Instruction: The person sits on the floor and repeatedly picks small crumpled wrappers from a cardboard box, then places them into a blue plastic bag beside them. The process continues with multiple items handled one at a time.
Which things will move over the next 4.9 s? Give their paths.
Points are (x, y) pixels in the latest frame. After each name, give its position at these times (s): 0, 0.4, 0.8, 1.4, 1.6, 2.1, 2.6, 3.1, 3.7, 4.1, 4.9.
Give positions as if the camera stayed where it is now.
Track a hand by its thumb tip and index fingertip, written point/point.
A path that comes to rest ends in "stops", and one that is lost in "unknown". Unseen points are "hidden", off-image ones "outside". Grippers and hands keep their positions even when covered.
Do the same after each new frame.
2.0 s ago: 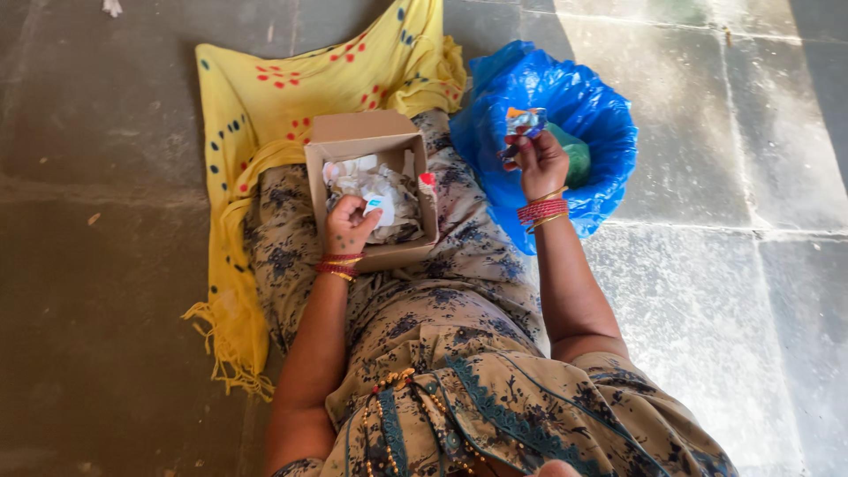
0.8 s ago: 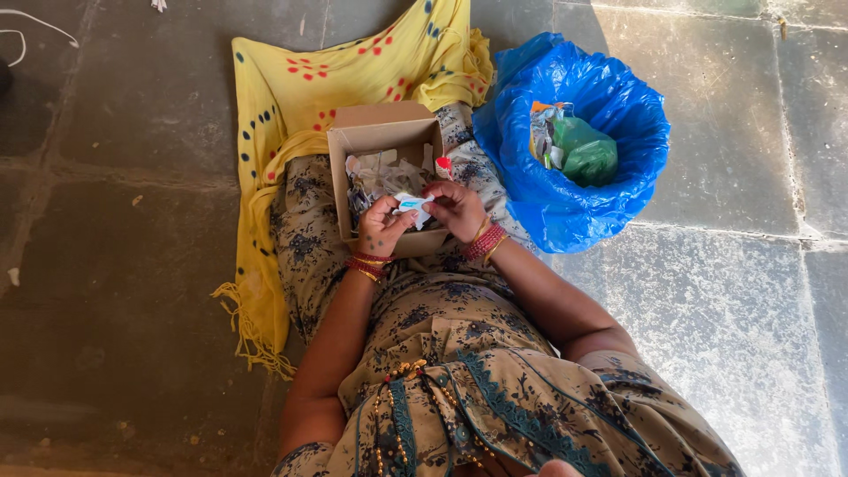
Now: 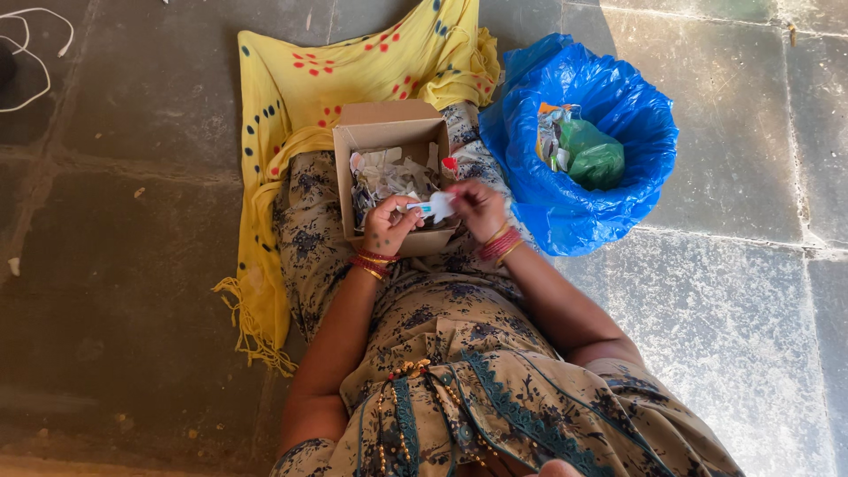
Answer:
white wrapper with blue logo: (429, 207) (427, 208) (448, 184) hidden hidden hidden hidden hidden hidden hidden hidden
crumpled paper strip: hidden hidden hidden hidden hidden (409, 181) (460, 159) (557, 130) hidden hidden hidden
handful of white paper scraps: hidden hidden hidden hidden hidden hidden hidden hidden (394, 191) (411, 179) (404, 189)
left hand: (417, 212)/(417, 207) (419, 213)/(419, 206) (412, 209)/(419, 199) (421, 217)/(418, 196) (411, 206)/(402, 180) (387, 200)/(378, 173) (384, 199)/(379, 173) (383, 202)/(376, 173) (379, 198)/(374, 172) (389, 178)/(386, 168) (394, 181)/(392, 177)
right hand: (455, 198)/(452, 191) (556, 152)/(569, 129) (470, 189)/(466, 186) (436, 214)/(432, 207) (488, 172)/(488, 168) (411, 196)/(405, 181) (482, 161)/(473, 153) (426, 201)/(410, 193) (410, 198)/(403, 195) (413, 183)/(409, 166) (427, 196)/(425, 163)

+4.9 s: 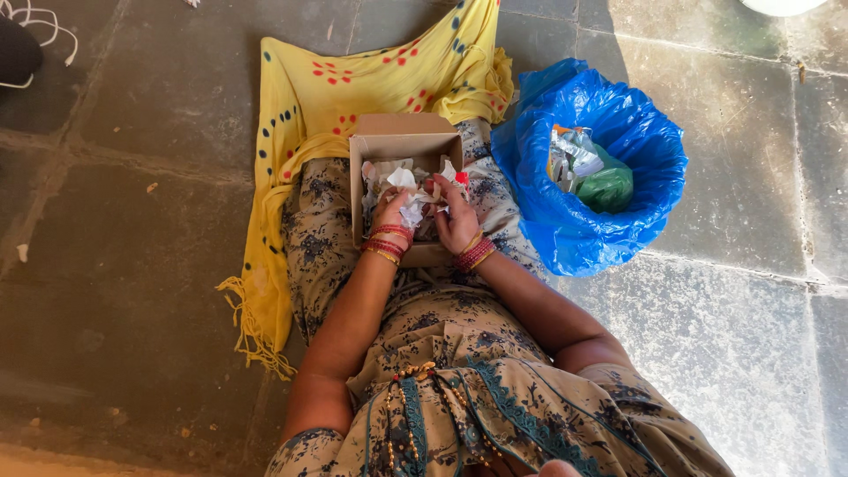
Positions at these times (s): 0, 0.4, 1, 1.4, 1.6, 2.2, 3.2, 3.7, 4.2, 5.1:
handful of white paper scraps: (413, 199) (417, 186) (421, 203) (424, 204) (428, 205) (430, 217) (433, 225) (430, 229) (426, 222) (422, 217)
left hand: (404, 189)/(402, 186) (423, 195)/(420, 181) (429, 210)/(426, 193) (429, 212)/(426, 195) (434, 212)/(431, 196) (434, 222)/(436, 212) (440, 225)/(436, 223) (430, 233)/(435, 226) (436, 221)/(430, 217) (433, 216)/(428, 212)
right hand: (436, 207)/(437, 174) (423, 220)/(433, 173) (438, 203)/(441, 175) (526, 161)/(521, 147) (551, 156)/(560, 137) (534, 162)/(536, 154) (557, 155)/(564, 142) (452, 214)/(452, 208) (502, 194)/(504, 173) (464, 211)/(474, 196)

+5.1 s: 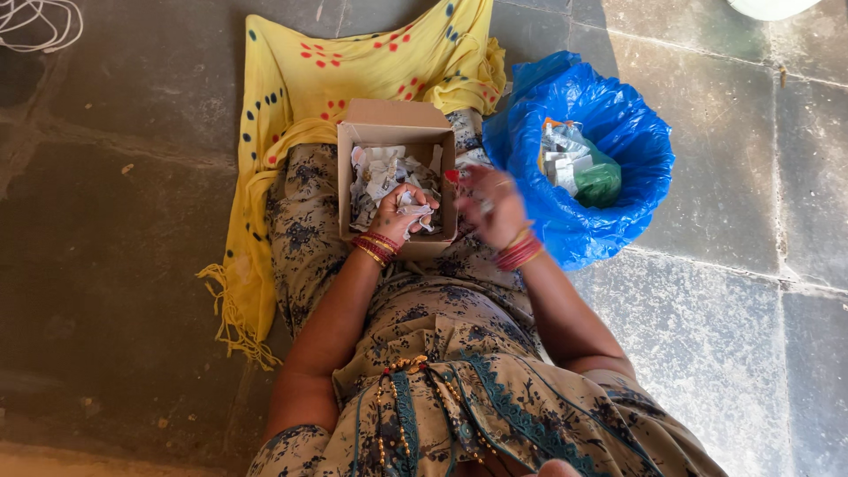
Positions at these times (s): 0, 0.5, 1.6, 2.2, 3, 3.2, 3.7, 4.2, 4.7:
left hand: (425, 207)/(420, 203) (420, 207)/(421, 189) (401, 184)/(422, 180) (411, 189)/(429, 187) (434, 220)/(432, 205) (431, 217)/(430, 202) (426, 211)/(429, 197) (430, 205)/(435, 197) (435, 203)/(440, 196)
right hand: (457, 202)/(468, 186) (557, 163)/(562, 148) (455, 202)/(453, 200) (464, 188)/(463, 177) (503, 175)/(506, 165) (555, 166)/(568, 144) (485, 193)/(486, 187) (524, 185)/(545, 168) (506, 183)/(519, 155)

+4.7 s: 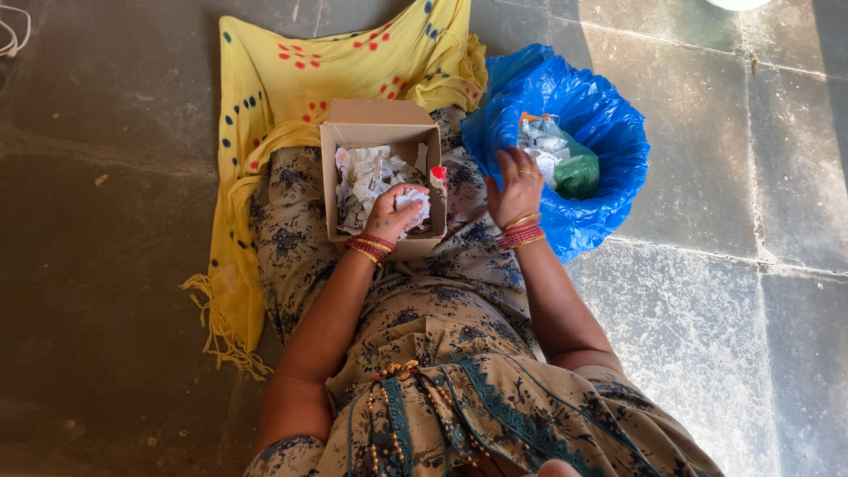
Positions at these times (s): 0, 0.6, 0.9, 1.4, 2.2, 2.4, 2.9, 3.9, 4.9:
open cardboard box: (383, 178) (383, 178) (383, 178) (394, 176) (387, 161) (388, 166) (388, 166) (392, 173) (392, 173)
handful of white paper scraps: (412, 205) (420, 205) (414, 204) (404, 194) (421, 189) (443, 188) (450, 190) (443, 177) (458, 195)
left hand: (420, 203)/(424, 196) (427, 203)/(433, 195) (421, 199)/(428, 191) (409, 187)/(414, 174) (428, 184)/(432, 171) (451, 181)/(456, 171) (456, 185)/(459, 175) (445, 181)/(449, 161) (458, 188)/(461, 184)
right hand: (489, 180)/(501, 151) (454, 186)/(452, 182) (535, 156)/(548, 139) (455, 209)/(458, 177) (459, 206)/(465, 177) (459, 207)/(469, 176) (460, 206)/(467, 179) (476, 197)/(478, 189) (484, 187)/(489, 171)

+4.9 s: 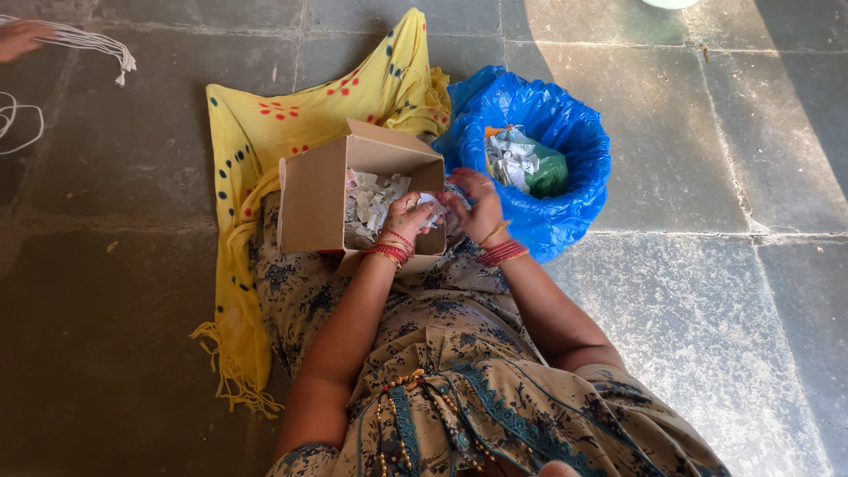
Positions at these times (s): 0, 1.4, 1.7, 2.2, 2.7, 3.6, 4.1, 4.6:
handful of white paper scraps: (431, 208) (428, 210) (413, 210) (420, 202) (419, 212) (425, 217) hidden hidden
white paper slip: hidden (433, 203) (448, 187) (499, 129) stops
left hand: (432, 203)/(435, 199) (433, 207)/(429, 205) (429, 205)/(428, 205) (422, 207)/(425, 192) (427, 209)/(426, 201) (414, 194)/(427, 199) (421, 205)/(430, 197) (405, 193)/(425, 190)
right hand: (449, 195)/(451, 180) (450, 201)/(450, 199) (469, 183)/(470, 181) (464, 193)/(465, 179) (436, 210)/(436, 204) (480, 185)/(484, 170) (479, 186)/(478, 179) (420, 226)/(417, 199)

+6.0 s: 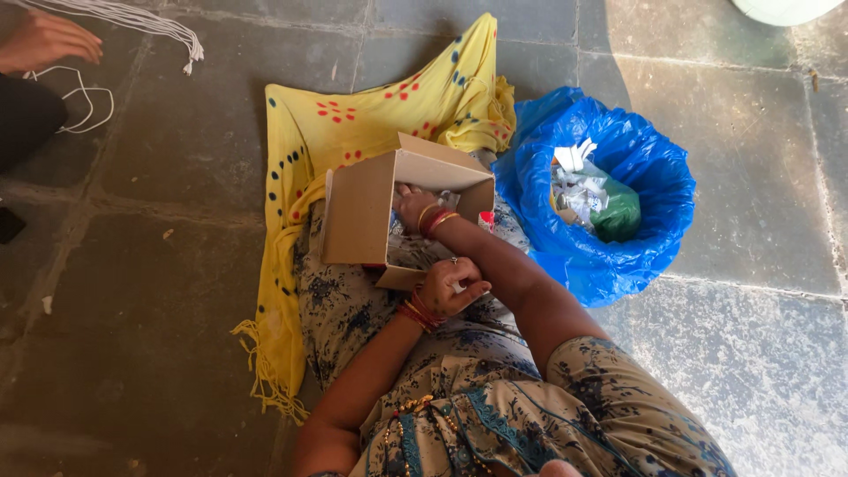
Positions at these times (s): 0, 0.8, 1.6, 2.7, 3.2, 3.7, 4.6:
handful of white and blue wrappers: hidden (446, 226) (419, 236) (450, 254) (457, 257) stops
left hand: (488, 286)/(475, 284) (442, 238)/(422, 225) (430, 234)/(419, 224) (457, 248)/(453, 240) (467, 259)/(463, 249) (468, 259)/(465, 248) (459, 251)/(453, 243)
right hand: (406, 229)/(392, 201) (451, 218)/(454, 204) (447, 261)/(454, 216) (576, 196)/(584, 186) (492, 232)/(491, 225) (532, 228)/(531, 215) (554, 226)/(559, 210)

